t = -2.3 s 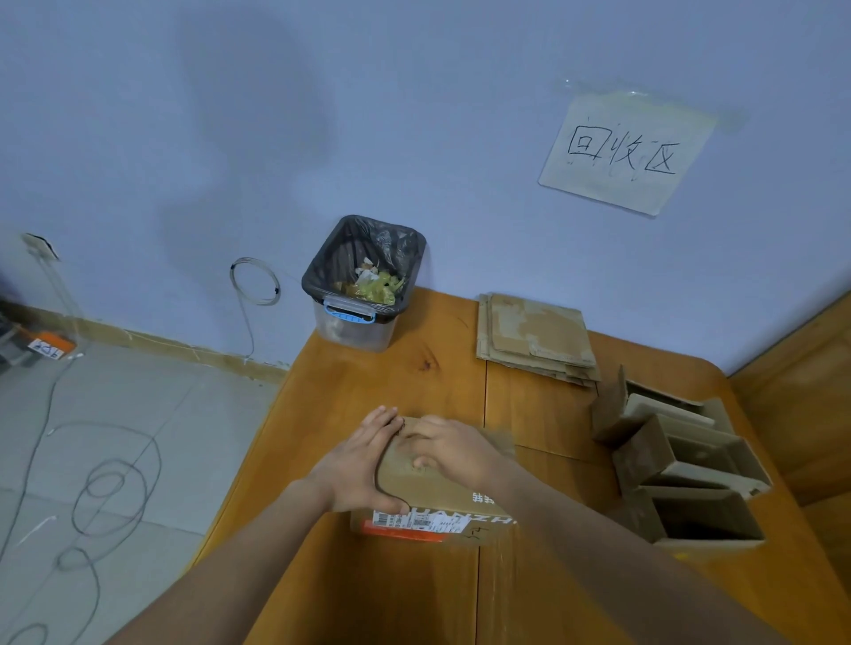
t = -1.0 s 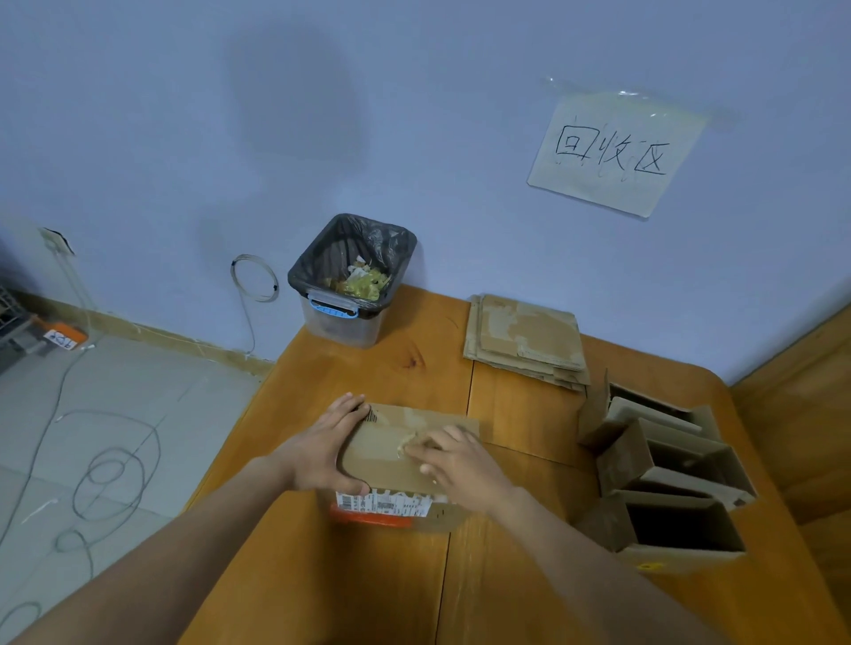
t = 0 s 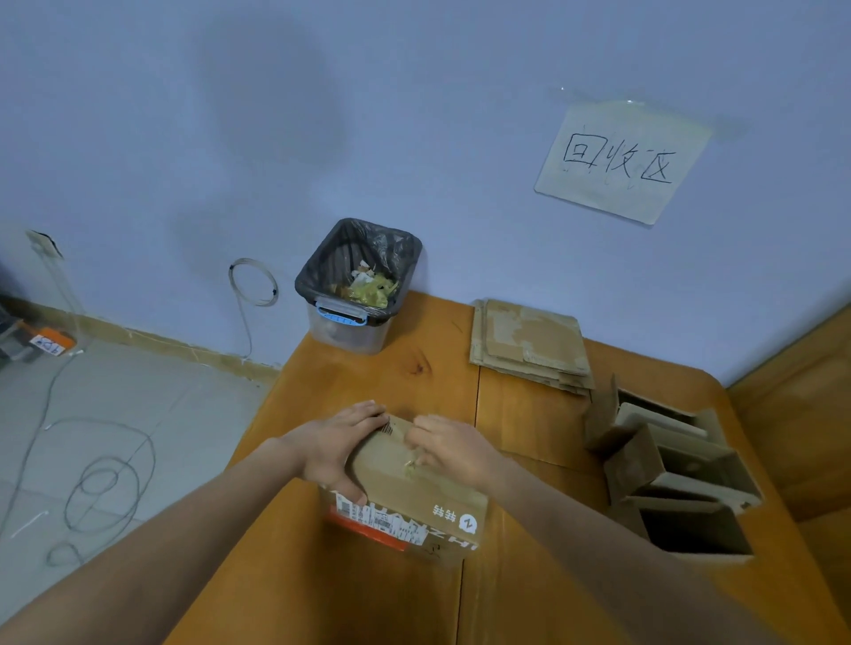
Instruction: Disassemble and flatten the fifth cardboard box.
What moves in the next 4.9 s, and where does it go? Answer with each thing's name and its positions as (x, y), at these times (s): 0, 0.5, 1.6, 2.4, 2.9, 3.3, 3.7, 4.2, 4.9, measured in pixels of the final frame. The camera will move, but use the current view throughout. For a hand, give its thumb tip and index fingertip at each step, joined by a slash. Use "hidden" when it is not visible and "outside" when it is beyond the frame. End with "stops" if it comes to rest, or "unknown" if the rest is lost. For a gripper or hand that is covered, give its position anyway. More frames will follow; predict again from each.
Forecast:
brown cardboard box with white and orange labels: (407, 488) (398, 493) (416, 483) stops
crumpled strip of packing tape: (412, 457) (371, 470) (475, 470) hidden hidden (529, 475) stops
left hand: (369, 498)/(388, 407) (366, 501)/(390, 410) (407, 515)/(419, 413) (411, 509)/(412, 406) stops
right hand: (417, 455)/(408, 444) (407, 454)/(420, 457) (448, 505)/(423, 475) (415, 502)/(394, 454) (463, 521)/(439, 482) (490, 525)/(463, 498) (435, 512)/(411, 464) (465, 533)/(442, 482) (502, 540)/(480, 491)

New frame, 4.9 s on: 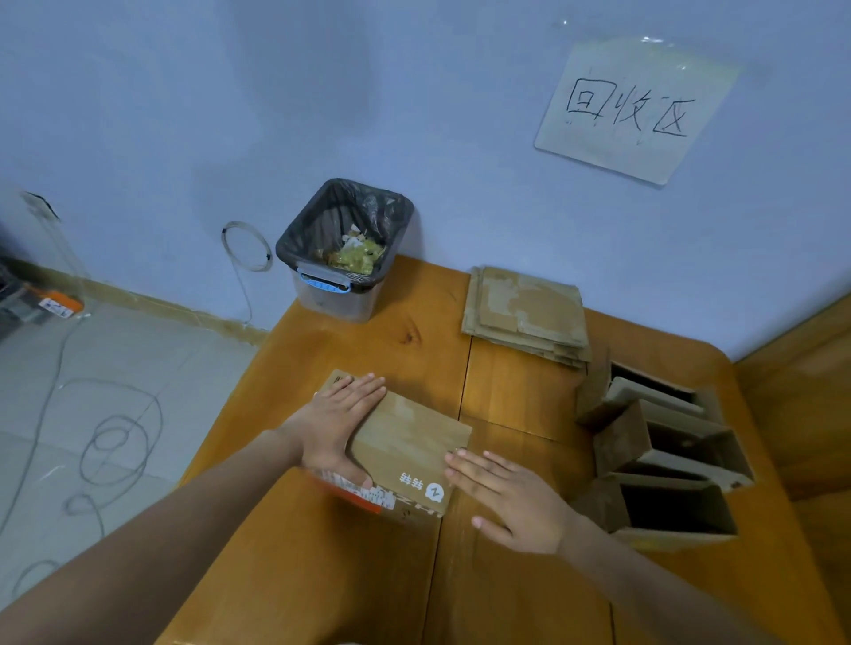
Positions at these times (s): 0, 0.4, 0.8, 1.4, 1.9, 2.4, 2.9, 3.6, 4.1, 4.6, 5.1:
brown cardboard box with white and orange labels: (388, 451) (386, 451) (390, 452) (389, 453) (392, 455) (384, 441) (390, 442) (390, 416) (377, 345) (376, 334) (371, 327)
crumpled strip of packing tape: (440, 466) (440, 466) hidden hidden hidden hidden (509, 483) (436, 366) (401, 251) (365, 200) (344, 207)
left hand: (377, 483)/(386, 379) (375, 482)/(385, 378) (378, 483)/(386, 378) (378, 485)/(388, 382) (379, 486)/(392, 383) (369, 472)/(378, 370) (387, 472)/(387, 370) (393, 442)/(396, 353) (380, 362)/(377, 295) (378, 349)/(380, 291) (378, 346)/(381, 289)
right hand: (468, 513)/(449, 464) (493, 519)/(476, 480) (440, 505)/(419, 445) (492, 500)/(443, 465) (496, 522)/(452, 487) (511, 536)/(481, 500) (492, 486)/(509, 475) (437, 391)/(468, 387) (413, 322)/(439, 320) (399, 263)/(402, 252) (374, 258)/(371, 249)

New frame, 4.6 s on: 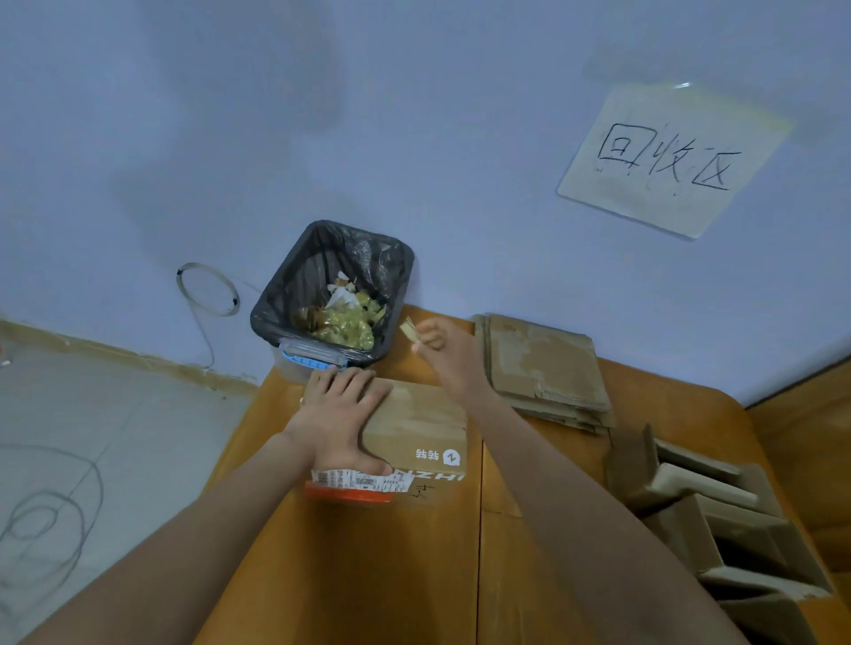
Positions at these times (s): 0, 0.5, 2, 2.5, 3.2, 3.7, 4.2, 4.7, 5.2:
brown cardboard box with white and orange labels: (387, 443) (380, 433) (400, 487) (414, 584) (420, 619) (413, 626) (414, 631) (418, 594) outside
crumpled strip of packing tape: (411, 332) (368, 316) hidden hidden hidden hidden hidden hidden hidden
left hand: (393, 468)/(388, 380) (392, 463)/(389, 375) (398, 523)/(403, 416) (414, 637)/(425, 502) (436, 633)/(420, 510) outside/(422, 517) outside/(456, 526) outside/(444, 528) (428, 635)/(398, 508)
right hand: (414, 348)/(416, 333) (374, 329)/(369, 317) (434, 447)/(431, 410) (443, 574)/(439, 515) outside outside/(451, 593) (457, 610)/(469, 538) (452, 519)/(462, 463) (428, 562)/(443, 514)

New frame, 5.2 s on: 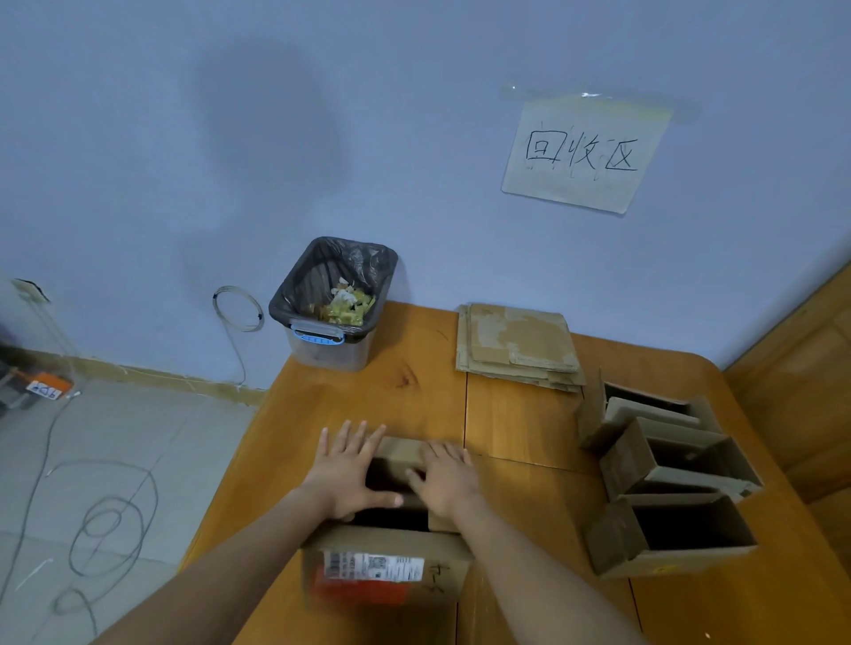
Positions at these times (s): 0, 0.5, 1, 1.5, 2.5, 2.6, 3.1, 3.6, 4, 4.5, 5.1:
brown cardboard box with white and orange labels: (387, 525) (392, 517) (394, 520) (405, 509) (407, 513) (409, 511) (409, 513) (406, 514) (406, 514) (407, 515) (404, 521)
left hand: (403, 502)/(381, 424) (365, 497)/(369, 430) (364, 494)/(379, 438) (376, 486)/(390, 436) (383, 521)/(393, 467) (373, 530)/(388, 477) (359, 501)/(355, 455) (331, 503)/(306, 450) (324, 493)/(304, 454) (375, 540)/(367, 437) (391, 559)/(426, 438)
right hand: (407, 463)/(421, 436) (411, 456)/(428, 410) (429, 470)/(436, 420) (435, 469)/(444, 421) (433, 522)/(421, 496) (434, 523)/(423, 499) (470, 515)/(451, 495) (523, 523)/(498, 495) (523, 523)/(503, 481) (475, 505)/(489, 450) (440, 560)/(437, 435)

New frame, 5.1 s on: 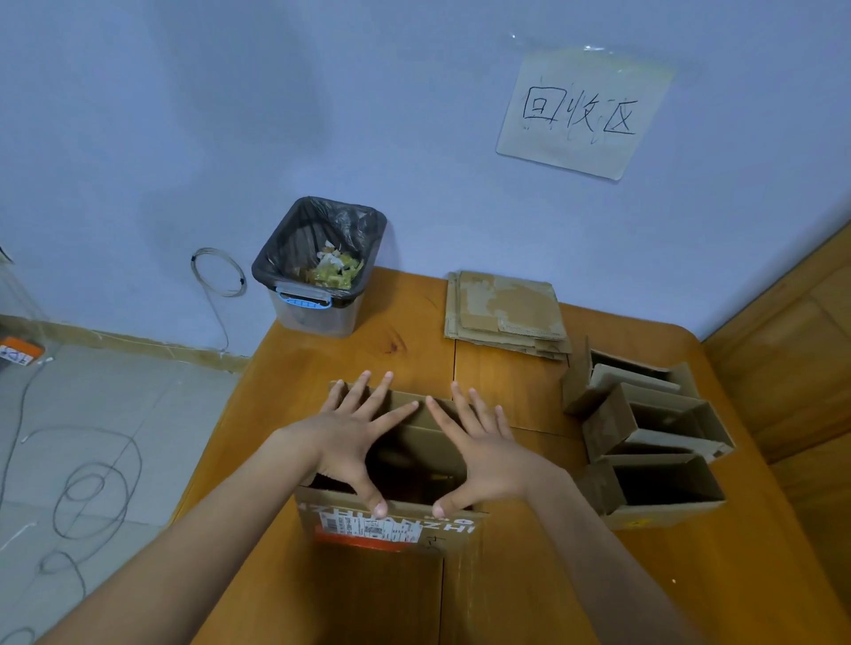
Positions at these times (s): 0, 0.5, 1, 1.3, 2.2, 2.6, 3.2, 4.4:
brown cardboard box with white and orange labels: (395, 479) (397, 480) (405, 534) (412, 541) (392, 504) (372, 499) (376, 512) (396, 513)
left hand: (382, 514)/(416, 399) (394, 490)/(410, 408) (418, 472)/(428, 414) (425, 467)/(424, 431) (397, 508)/(383, 450) (372, 504)/(357, 448) (359, 531)/(340, 465) (382, 511)/(370, 471)
right hand: (430, 514)/(429, 396) (429, 503)/(428, 407) (458, 494)/(444, 406) (449, 479)/(444, 426) (430, 481)/(447, 437) (404, 477)/(422, 436) (383, 518)/(407, 470) (421, 504)/(429, 482)

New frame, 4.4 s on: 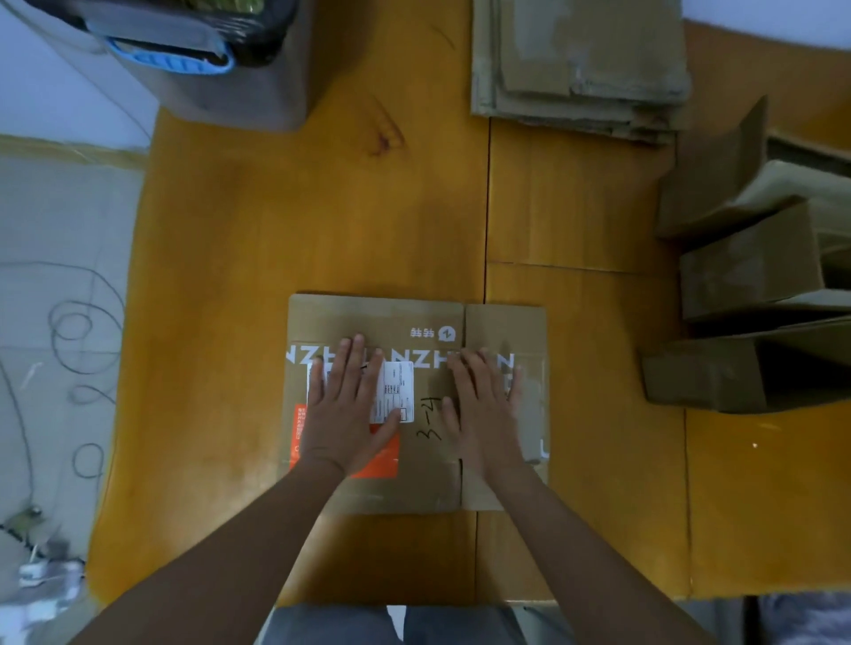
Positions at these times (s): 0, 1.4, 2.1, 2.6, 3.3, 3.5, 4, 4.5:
brown cardboard box with white and orange labels: (415, 406) (419, 411) (430, 411) (471, 363) (602, 254) (618, 257) outside outside
left hand: (396, 406)/(372, 351) (366, 413)/(345, 354) (368, 433)/(315, 367) (399, 375)/(336, 287) (594, 236)/(467, 31) (546, 253)/(437, 35) outside outside
right hand: (448, 394)/(456, 357) (506, 420)/(524, 381) (519, 398)/(547, 354) (569, 354)/(612, 308) (678, 269)/(829, 191) (738, 282)/outside outside outside

